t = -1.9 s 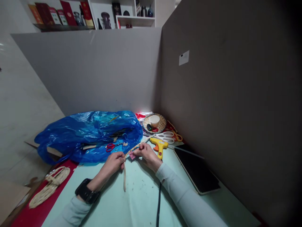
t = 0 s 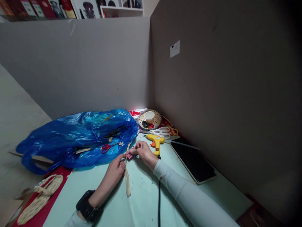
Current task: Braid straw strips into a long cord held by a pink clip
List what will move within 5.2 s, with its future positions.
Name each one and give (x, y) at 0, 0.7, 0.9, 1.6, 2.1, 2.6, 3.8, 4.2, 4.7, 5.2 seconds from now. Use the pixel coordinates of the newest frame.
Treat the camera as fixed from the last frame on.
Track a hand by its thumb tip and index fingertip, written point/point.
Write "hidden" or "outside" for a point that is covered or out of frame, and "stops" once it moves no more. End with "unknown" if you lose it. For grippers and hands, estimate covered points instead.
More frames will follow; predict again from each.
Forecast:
braided straw cord with pink clip: (127, 158) (130, 164) (129, 165) (130, 167) stops
single flat straw strip: hidden hidden (150, 164) (172, 182) (160, 187) (167, 196) (164, 162) stops
left hand: (127, 164)/(129, 160) (136, 166)/(135, 167) (135, 167)/(134, 169) (136, 168)/(135, 168) (136, 169)/(135, 167) (136, 167)/(136, 171) (137, 168)/(135, 175) (135, 180)/(139, 180) (142, 186)/(143, 186) (137, 166)/(135, 171)
right hand: (130, 151)/(137, 147) (136, 153)/(134, 150) (144, 152)/(140, 150) (154, 155)/(157, 159) (143, 164)/(142, 164) (139, 170)/(140, 175) (135, 165)/(136, 172) (137, 168)/(136, 174) (137, 170)/(134, 176) (135, 169)/(134, 179)

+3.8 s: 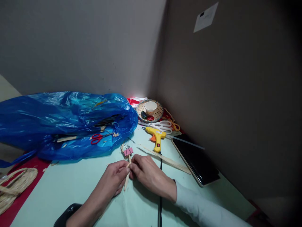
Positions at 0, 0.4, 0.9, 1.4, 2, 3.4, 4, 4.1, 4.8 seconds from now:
single flat straw strip: (165, 160) (165, 160) (165, 160) (165, 160) (165, 160) (165, 160) (165, 160) (165, 160) (143, 151)
left hand: (136, 166)/(133, 174) (133, 180)/(136, 180) (140, 187)/(141, 187) (135, 165)/(132, 169) (133, 167)/(127, 176) (129, 180)/(133, 183) (135, 167)/(133, 165) (138, 168)/(135, 169) (133, 165)/(129, 172)
right hand: (132, 163)/(133, 171) (134, 166)/(133, 173) (135, 167)/(131, 174) (133, 168)/(131, 179) (136, 181)/(134, 182) (134, 170)/(131, 175) (132, 170)/(131, 177) (132, 169)/(133, 175) (145, 153)/(146, 156)

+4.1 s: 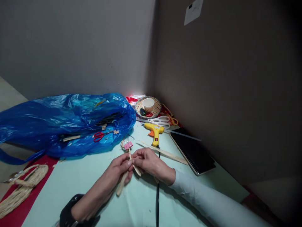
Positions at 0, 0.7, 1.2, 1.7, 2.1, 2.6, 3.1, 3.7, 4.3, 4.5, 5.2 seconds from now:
single flat straw strip: (164, 153) (141, 146) (161, 176) (156, 199) (153, 201) (162, 196) (158, 191) hidden hidden hidden hidden
left hand: (136, 160)/(134, 162) (132, 158)/(129, 164) (133, 160)/(130, 165) (132, 159)/(131, 165) (132, 160)/(132, 166) (133, 159)/(129, 167) (133, 161)/(130, 165) (132, 162)/(131, 167) (134, 163)/(133, 166) (135, 165)/(134, 168) (134, 184)/(141, 179)
right hand: (131, 162)/(132, 167) (143, 146)/(145, 150) (135, 159)/(137, 165) (136, 164)/(141, 173) (136, 166)/(139, 173) (136, 167)/(140, 171) (143, 162)/(144, 168) (130, 184)/(129, 180) (129, 164)/(134, 173) (131, 162)/(137, 173) (131, 165)/(125, 170)

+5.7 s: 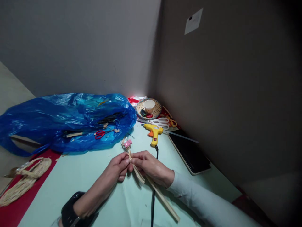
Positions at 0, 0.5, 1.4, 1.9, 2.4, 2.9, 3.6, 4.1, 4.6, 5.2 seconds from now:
left hand: (135, 158)/(133, 161) (132, 159)/(130, 171) (130, 161)/(131, 167) (130, 164)/(127, 167) (130, 179)/(136, 169) (122, 153)/(127, 158) (133, 165)/(127, 174) (130, 163)/(124, 172) (132, 167)/(130, 175) (129, 169)/(130, 179)
right hand: (130, 160)/(130, 171) (137, 164)/(137, 167) (128, 159)/(129, 167) (132, 162)/(132, 168) (132, 164)/(129, 171) (131, 163)/(130, 168) (136, 164)/(139, 169) (126, 187)/(126, 184) (130, 165)/(135, 174) (133, 165)/(137, 175)

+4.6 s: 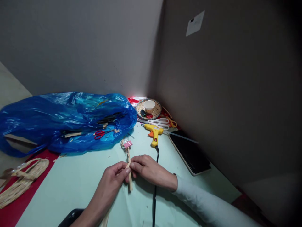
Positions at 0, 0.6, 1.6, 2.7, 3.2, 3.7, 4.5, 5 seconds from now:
left hand: (133, 168)/(131, 176) (129, 170)/(131, 180) (135, 163)/(134, 164) (135, 165)/(127, 170) (133, 164)/(128, 174) (131, 166)/(127, 171) (133, 168)/(129, 173) (132, 168)/(129, 178)
right hand: (130, 165)/(136, 175) (134, 165)/(138, 175) (131, 167)/(129, 178) (130, 167)/(132, 174) (132, 173)/(134, 173) (123, 189)/(126, 178) (134, 168)/(132, 175) (132, 167)/(133, 173)

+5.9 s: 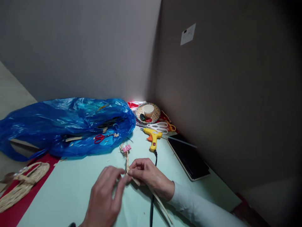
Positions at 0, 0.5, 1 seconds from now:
left hand: (128, 178)/(130, 177) (134, 170)/(134, 176) (130, 170)/(127, 181)
right hand: (127, 172)/(130, 173) (132, 172)/(132, 182) (133, 174)/(136, 188)

